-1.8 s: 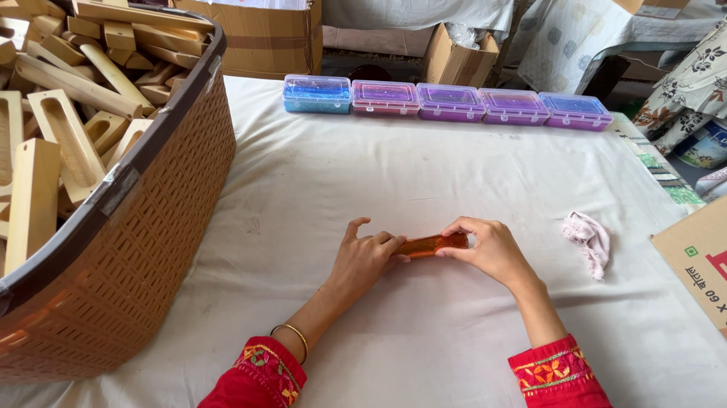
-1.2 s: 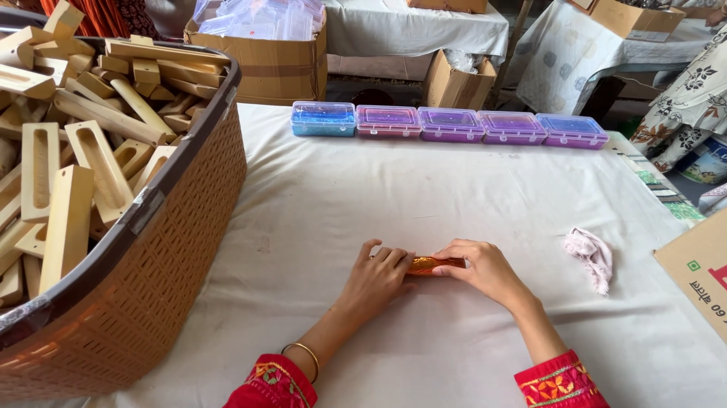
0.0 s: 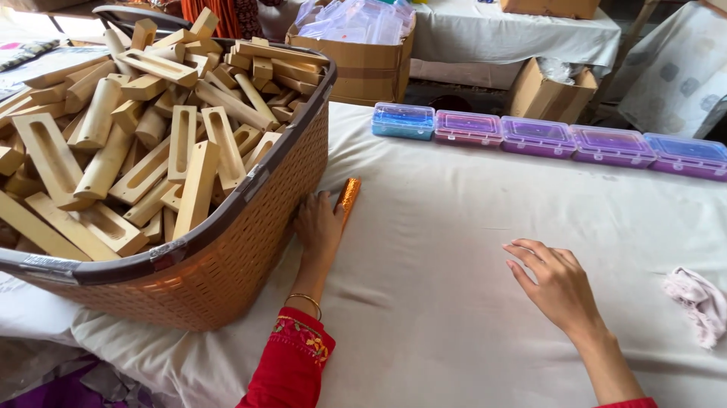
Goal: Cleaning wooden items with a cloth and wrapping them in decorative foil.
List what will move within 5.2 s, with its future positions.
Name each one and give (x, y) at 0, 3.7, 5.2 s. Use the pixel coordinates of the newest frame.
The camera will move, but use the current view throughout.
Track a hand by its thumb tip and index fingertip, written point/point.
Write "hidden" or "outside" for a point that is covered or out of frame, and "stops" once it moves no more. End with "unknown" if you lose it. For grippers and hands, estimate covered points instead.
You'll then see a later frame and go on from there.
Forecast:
pale pink cloth: (697, 301) hidden (671, 301)
left hand: (340, 205)/(326, 199) (225, 114)/(225, 104) (509, 281)/(519, 238)
right hand: (510, 264)/(507, 249) (599, 277)/(617, 267) (650, 293)/(651, 276)

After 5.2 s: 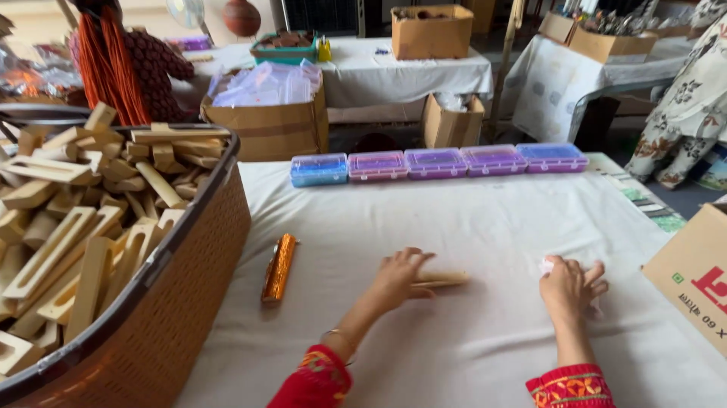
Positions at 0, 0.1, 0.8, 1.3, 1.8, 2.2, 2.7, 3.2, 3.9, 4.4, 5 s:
slotted wooden piece: (434, 283) (435, 282) (421, 280) (422, 281) (419, 281) (420, 282) (406, 296) (417, 290) (416, 290) (416, 293) (383, 281)
slotted wooden piece: (441, 275) (437, 272) (405, 259) stops
pale pink cloth: (568, 278) (566, 275) (441, 286) (441, 285) (431, 287) (447, 278) (417, 296) (434, 294) (437, 285) (447, 297) (393, 284)
left hand: (434, 296)/(433, 254) (417, 297)/(412, 260) (402, 301)/(386, 265) (403, 301)/(388, 268) (403, 301)/(387, 269) (401, 300)/(389, 273) (403, 305)/(389, 293) (402, 305)/(387, 296) (398, 306)/(388, 294) (397, 308)/(386, 297) (378, 269)/(371, 275)
right hand: (553, 274)/(550, 260) (560, 273)/(556, 259) (431, 282)/(427, 274) (436, 275)/(429, 267) (434, 279)/(423, 271) (446, 270)/(436, 261) (413, 290)/(404, 280) (432, 292)/(417, 279) (441, 285)/(428, 275) (445, 294)/(435, 280) (384, 296)/(377, 269)

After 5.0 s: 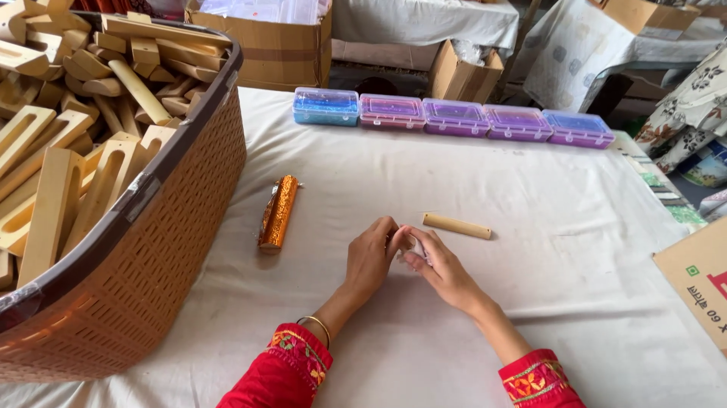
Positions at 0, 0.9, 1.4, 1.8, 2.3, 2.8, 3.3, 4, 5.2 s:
slotted wooden piece: (407, 244) (455, 247) (419, 255) (414, 250) (411, 253) (399, 216) (381, 210) stops
slotted wooden piece: (457, 226) (457, 226) (457, 226) (457, 226) (457, 226) (455, 221) (427, 258) (432, 257) (439, 254)
pale pink cloth: (417, 248) (481, 224) (434, 254) (428, 254) (426, 258) (475, 230) (449, 250) (460, 257) (426, 261)
left hand: (404, 230)/(394, 235) (434, 253)/(421, 266) (415, 253)/(407, 248) (417, 263)/(410, 231) (416, 261)/(408, 230) (385, 229)/(376, 206) (420, 274)/(424, 231) (410, 274)/(405, 207) (409, 266)/(404, 215)
right hand: (406, 259)/(401, 230) (485, 212)/(475, 213) (435, 249)/(420, 228) (428, 256)/(424, 242) (425, 262)/(416, 254) (470, 240)/(469, 219) (454, 261)/(437, 251) (470, 256)/(457, 242) (426, 270)/(410, 255)

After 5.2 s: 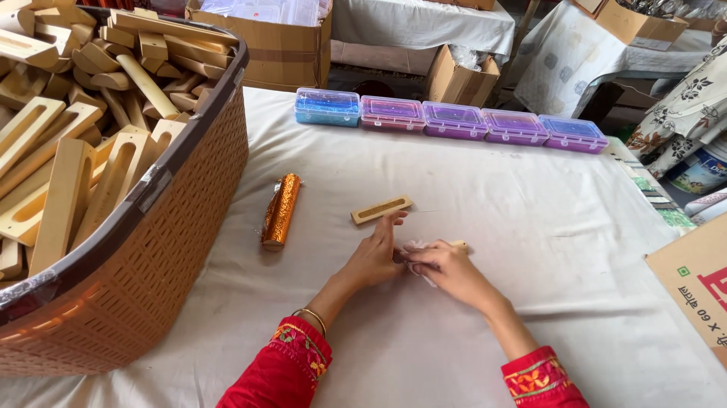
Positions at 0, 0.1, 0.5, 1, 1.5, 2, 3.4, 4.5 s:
slotted wooden piece: (436, 252) (435, 251) (434, 251) (424, 248) (435, 246) (433, 243) (435, 251) (420, 255)
pale pink cloth: (423, 260) (427, 260) (422, 263) (433, 234) (416, 247) (417, 247) (471, 240) (593, 248)
left hand: (405, 265)/(401, 214) (408, 267)/(403, 215) (411, 271)/(401, 253) (398, 248)/(401, 240) (410, 260)/(402, 232) (407, 259)/(402, 230) (411, 265)/(400, 232) (357, 222)/(367, 215)
right hand: (423, 268)/(407, 253) (428, 267)/(413, 255) (423, 264)/(412, 252) (449, 235)/(440, 216) (424, 256)/(417, 246) (419, 261)/(411, 253) (484, 243)/(473, 230) (420, 266)/(416, 246)

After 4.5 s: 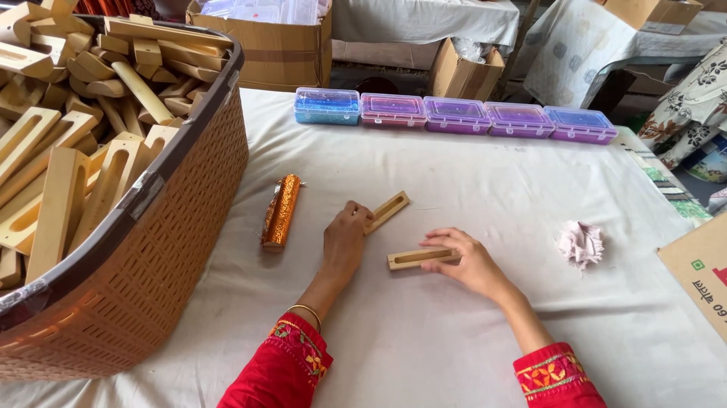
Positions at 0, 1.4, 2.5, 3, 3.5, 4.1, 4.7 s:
slotted wooden piece: (384, 212) (426, 255) (431, 252) (433, 259) (428, 259) (425, 262) (419, 265)
pale pink cloth: (580, 244) (580, 244) (580, 244) (580, 244) (628, 265) (703, 312) (720, 334)
left hand: (359, 225)/(369, 218) (412, 252)/(405, 247) (406, 268)/(409, 243) (416, 267)/(412, 249) (419, 271)/(411, 251) (416, 269)/(409, 250) (413, 273)/(404, 255)
right hand: (424, 268)/(419, 249) (432, 272)/(426, 243) (440, 266)/(437, 246) (460, 259)/(465, 230) (606, 271)/(609, 260) (703, 326)/(707, 315) outside

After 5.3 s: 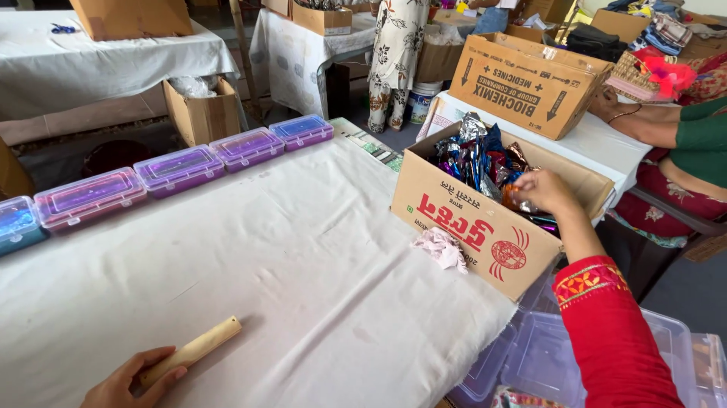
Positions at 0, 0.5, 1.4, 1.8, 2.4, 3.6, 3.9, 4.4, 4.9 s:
slotted wooden piece: (194, 349) (199, 345) (94, 305) (147, 309) (164, 323) (208, 324) (223, 297) (197, 296) (179, 337)
slotted wooden piece: (198, 356) (202, 352) (104, 305) (156, 313) (170, 327) (211, 329) (224, 303) (197, 303) (182, 344)
orange and silver foil sheet: (517, 196) (532, 170) (199, 319) (202, 332) (214, 339) (245, 351) (237, 348) (235, 343) (207, 320)
left hand: (181, 372)/(166, 355) (188, 364)/(175, 345) (89, 335)/(90, 329) (131, 347)/(128, 319) (148, 349)/(150, 332) (191, 391)/(170, 330) (188, 378)/(147, 335) (172, 402)/(193, 366) (194, 361)/(159, 336)
right hand: (512, 199)/(513, 193) (550, 132)/(553, 127) (159, 390)/(149, 376) (192, 354)/(188, 307) outside/(181, 329) (225, 334)/(222, 309) (240, 305)/(242, 291) (212, 311)/(215, 289) (205, 347)/(200, 324)

